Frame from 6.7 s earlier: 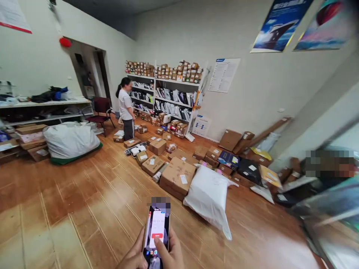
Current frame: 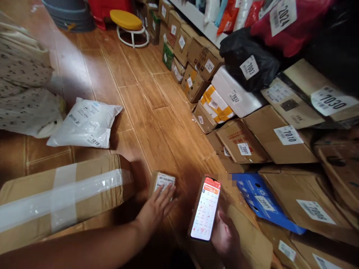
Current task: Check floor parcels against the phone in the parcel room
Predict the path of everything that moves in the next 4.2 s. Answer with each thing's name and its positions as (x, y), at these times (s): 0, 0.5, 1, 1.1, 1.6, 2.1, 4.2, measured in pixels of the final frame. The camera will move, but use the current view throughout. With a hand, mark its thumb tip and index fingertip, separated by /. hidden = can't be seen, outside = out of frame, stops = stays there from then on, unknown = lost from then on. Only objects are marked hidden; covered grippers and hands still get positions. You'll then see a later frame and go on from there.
smartphone: (205, 209) (206, 222) (201, 218) (200, 218) (198, 220) (198, 220) (163, 240)
small cardboard box with white label: (163, 187) (164, 196) (164, 196) (164, 196) (161, 194) (162, 194) (163, 187)
left hand: (165, 210)/(176, 199) (161, 265)/(163, 248) (154, 265)/(159, 248) (153, 260)/(159, 244) (149, 227)/(157, 211) (152, 226)/(159, 211) (151, 226)/(166, 218)
right hand: (220, 209)/(205, 192) (220, 224)/(208, 200) (208, 224)/(202, 202) (209, 219)/(201, 201) (208, 213)/(201, 201) (205, 212)/(199, 199) (183, 224)/(165, 211)

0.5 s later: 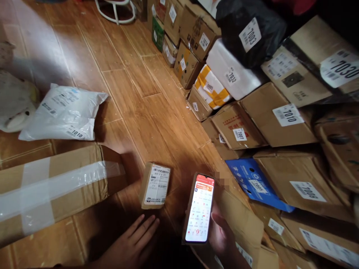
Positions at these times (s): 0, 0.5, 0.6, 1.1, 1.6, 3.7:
smartphone: (200, 209) (195, 206) (193, 206) (192, 207) (191, 208) (154, 231)
small cardboard box with white label: (156, 186) (156, 186) (156, 186) (153, 185) (154, 185) (154, 178)
left hand: (155, 252)/(157, 236) (149, 253)/(154, 236) (148, 249)/(154, 233) (142, 218)/(151, 201) (145, 217)/(153, 201) (143, 217)/(159, 208)
right hand: (213, 211)/(202, 187) (202, 211)/(196, 190) (202, 207)/(195, 189) (202, 200)/(196, 189) (199, 200)/(194, 188) (174, 215)/(156, 202)

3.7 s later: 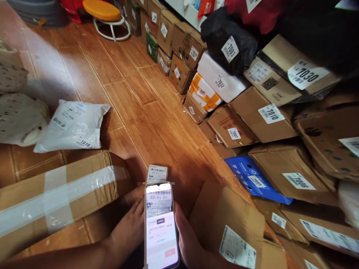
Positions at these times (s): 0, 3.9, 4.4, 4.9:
smartphone: (160, 226) hidden hidden (127, 212)
white plastic mailer bag labeled 1010: (76, 126) (74, 127) (79, 129) (73, 158)
left hand: (150, 217)/(165, 208) (67, 152)/(53, 139) (60, 150)/(72, 144) unknown

